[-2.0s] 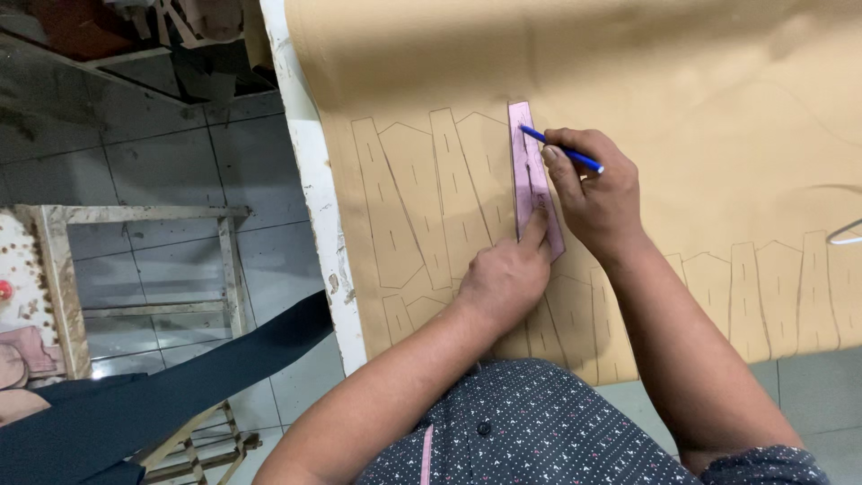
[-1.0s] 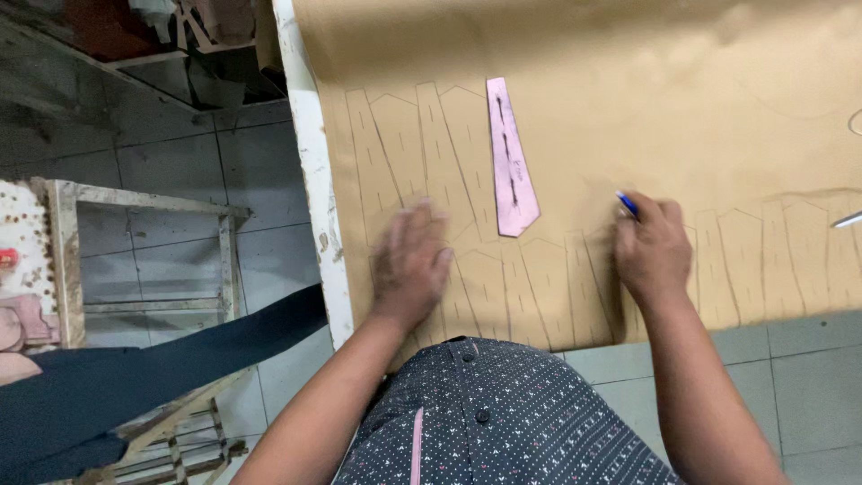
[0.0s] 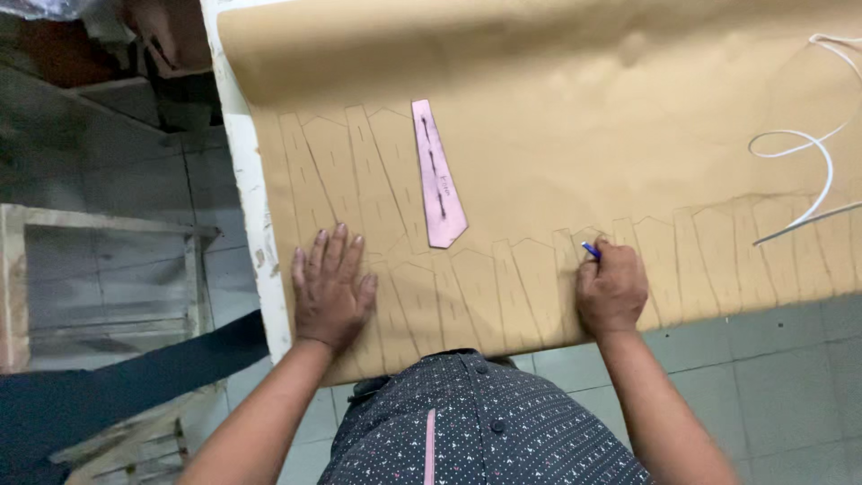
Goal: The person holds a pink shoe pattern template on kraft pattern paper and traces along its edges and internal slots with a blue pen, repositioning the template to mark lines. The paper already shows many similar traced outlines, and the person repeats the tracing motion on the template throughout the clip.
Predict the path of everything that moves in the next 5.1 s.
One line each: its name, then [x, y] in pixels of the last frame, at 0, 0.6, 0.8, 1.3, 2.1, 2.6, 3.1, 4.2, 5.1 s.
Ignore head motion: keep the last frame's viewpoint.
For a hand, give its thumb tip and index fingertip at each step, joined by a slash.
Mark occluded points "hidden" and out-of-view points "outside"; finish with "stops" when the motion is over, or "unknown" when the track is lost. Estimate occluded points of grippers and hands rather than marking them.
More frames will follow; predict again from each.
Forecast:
pink shoe pattern template: [436, 176] [436, 176] [436, 176] [435, 174] [477, 174] [466, 163] stops
blue pen: [593, 251] [585, 263] [587, 263] [522, 222] [523, 178] [499, 173] [495, 179] [494, 183] [492, 186]
left hand: [370, 278]/[355, 237] [368, 281]/[351, 239] [370, 281]/[353, 238] [441, 229]/[423, 212] [451, 182]/[444, 133] [463, 208]/[449, 160] [464, 209]/[451, 162] [472, 219]/[456, 168] [471, 221]/[460, 168]
right hand: [592, 253]/[598, 240] [588, 268]/[590, 242] [588, 267]/[592, 245] [507, 232]/[498, 216] [492, 195]/[493, 196] [476, 187]/[491, 184] [477, 190]/[492, 186] [477, 192]/[486, 155] [477, 195]/[485, 155]

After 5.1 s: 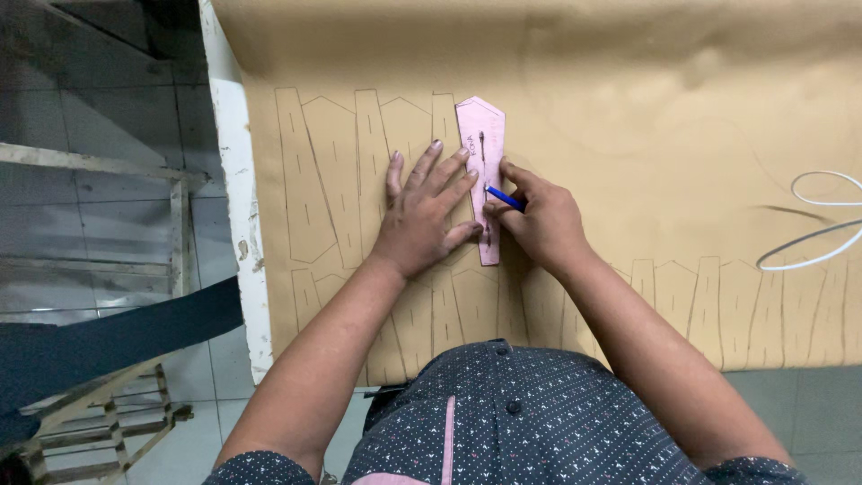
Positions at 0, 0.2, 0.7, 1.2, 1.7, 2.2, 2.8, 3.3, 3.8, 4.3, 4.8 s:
pink shoe pattern template: [485, 176] [485, 176] [483, 152] [484, 159] [487, 163] [489, 174] stops
blue pen: [508, 199] [509, 194] [483, 157] [479, 84] [506, 75] [543, 117] [536, 280] [529, 285] [505, 232] [531, 162] [519, 157]
left hand: [479, 234]/[477, 175] [479, 230]/[473, 176] [484, 242]/[486, 202] [491, 214]/[485, 188] [488, 223]/[484, 202] [480, 225]/[482, 198] [484, 238]/[485, 174] [482, 237]/[483, 179] [456, 162]/[481, 158] [476, 186]/[476, 174] [474, 188]/[471, 181]
right hand: [491, 207]/[506, 162] [497, 204]/[505, 167] [467, 172]/[485, 172] [457, 97]/[470, 94] [487, 80]/[498, 77] [523, 114]/[530, 108] [522, 286]/[523, 274] [516, 293]/[515, 278] [492, 239]/[493, 227] [516, 161]/[520, 149] [503, 159]/[508, 147]

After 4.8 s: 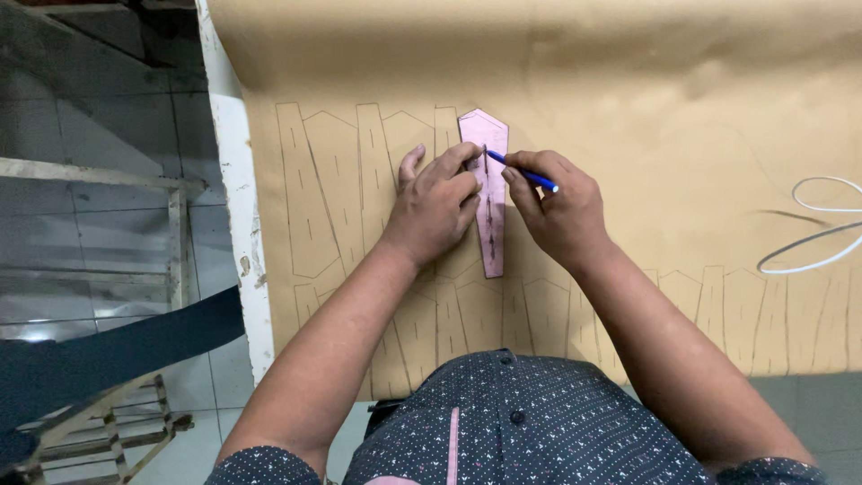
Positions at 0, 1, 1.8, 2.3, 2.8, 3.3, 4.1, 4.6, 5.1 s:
pink shoe pattern template: [489, 190] [489, 189] [490, 190] [486, 194] [535, 188] [524, 190] stops
blue pen: [523, 171] [521, 236] [542, 260] [535, 256] [582, 207] [560, 206] [554, 212] stops
left hand: [477, 200]/[474, 193] [481, 209]/[473, 193] [479, 208]/[475, 192] [488, 231]/[480, 202] [509, 221]/[520, 166] [506, 240]/[510, 187] [505, 243]/[509, 189] [504, 242]/[508, 190] [503, 242]/[512, 200]
right hand: [507, 173]/[512, 161] [505, 237]/[510, 228] [525, 257]/[528, 254] [533, 245]/[509, 243] [551, 217]/[548, 220] [538, 221]/[544, 205] stops

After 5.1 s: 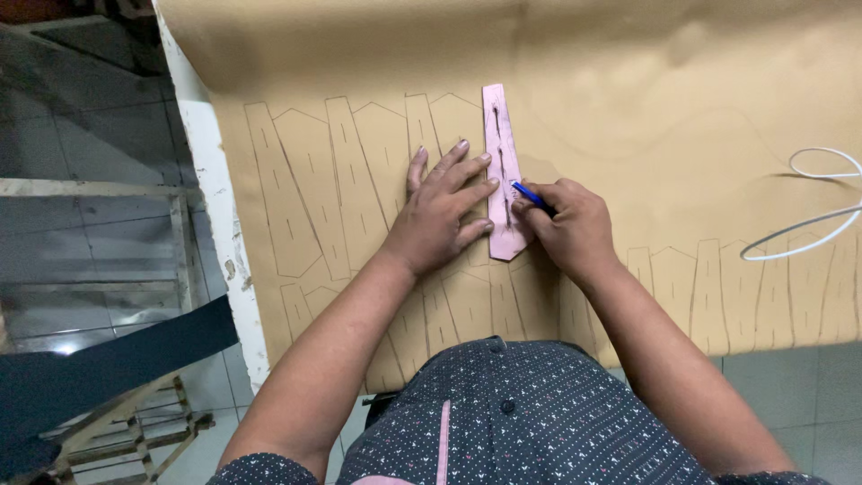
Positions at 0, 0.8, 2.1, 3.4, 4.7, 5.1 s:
pink shoe pattern template: [504, 175] [500, 157] [508, 173] stops
blue pen: [532, 198] [524, 162] [538, 86] [562, 271] [544, 230] [547, 209]
left hand: [489, 230]/[494, 185] [512, 246]/[501, 201] [500, 228]/[506, 201] [491, 241]/[498, 172] [490, 213]/[490, 185] [490, 211]/[488, 186]
right hand: [519, 206]/[523, 187] [502, 171]/[514, 168] [521, 84]/[529, 78] [544, 272]/[550, 263] [528, 229]/[532, 219] [532, 210]/[535, 198]

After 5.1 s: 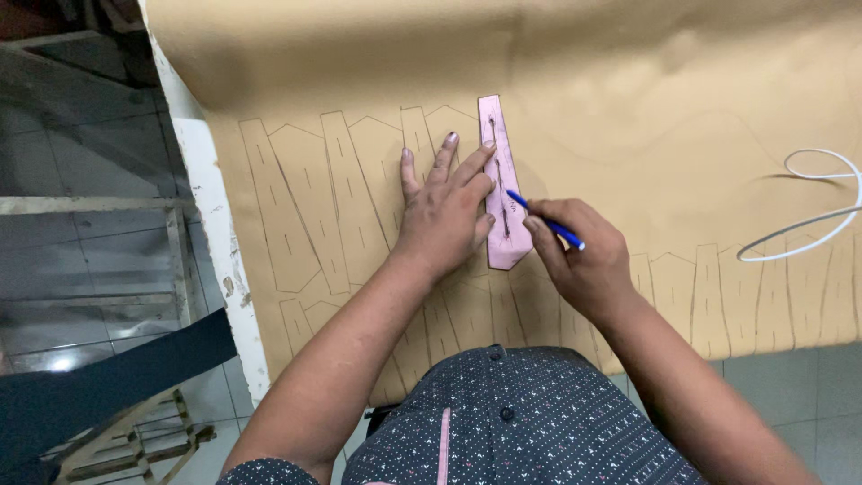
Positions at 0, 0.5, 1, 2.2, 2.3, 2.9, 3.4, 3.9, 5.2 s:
pink shoe pattern template: [502, 185] [503, 186] [499, 178] [568, 240] [577, 218] [531, 170] stops
blue pen: [545, 220] [539, 190] [530, 157] [637, 219] [636, 195] [570, 122] stops
left hand: [488, 220]/[486, 196] [485, 219]/[489, 192] [511, 250]/[505, 206] [480, 256]/[478, 233] [486, 257]/[483, 233] [526, 217]/[509, 147] [524, 221]/[509, 154] [527, 219]/[513, 153] [528, 220]/[520, 159]
right hand: [530, 221]/[533, 209] [525, 191]/[528, 180] [522, 157]/[523, 151] [591, 228]/[590, 221] [591, 206]/[595, 192] [540, 153]/[551, 135] [540, 160]/[553, 144] stops

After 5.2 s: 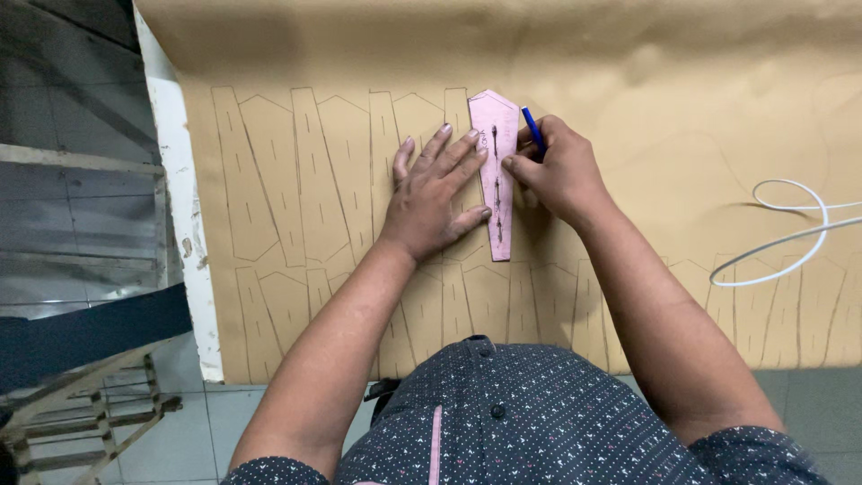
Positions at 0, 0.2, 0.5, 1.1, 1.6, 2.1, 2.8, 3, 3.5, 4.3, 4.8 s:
pink shoe pattern template: [497, 171] [496, 171] [503, 169] [494, 139] [497, 160] [498, 162] [502, 172] stops
blue pen: [533, 129] [533, 130] [529, 114] [489, 156] [491, 70] [533, 83] [542, 269] [546, 276] [523, 280] [532, 148] [526, 168]
left hand: [489, 216]/[485, 155] [492, 226]/[491, 164] [491, 216]/[497, 176] [502, 226]/[497, 188] [501, 213]/[499, 198] [499, 219]/[501, 185] [493, 220]/[498, 188] [494, 225]/[497, 172] [477, 188]/[489, 181] [488, 192]/[485, 169] [489, 190]/[484, 171]
right hand: [507, 158]/[525, 145] [507, 160]/[527, 147] [515, 123]/[517, 118] [471, 171]/[499, 172] [472, 76]/[483, 72] [515, 85]/[525, 85] [528, 272]/[532, 262] [529, 279]/[533, 269] [510, 287]/[511, 274] [524, 151]/[527, 136] [513, 164]/[517, 158]

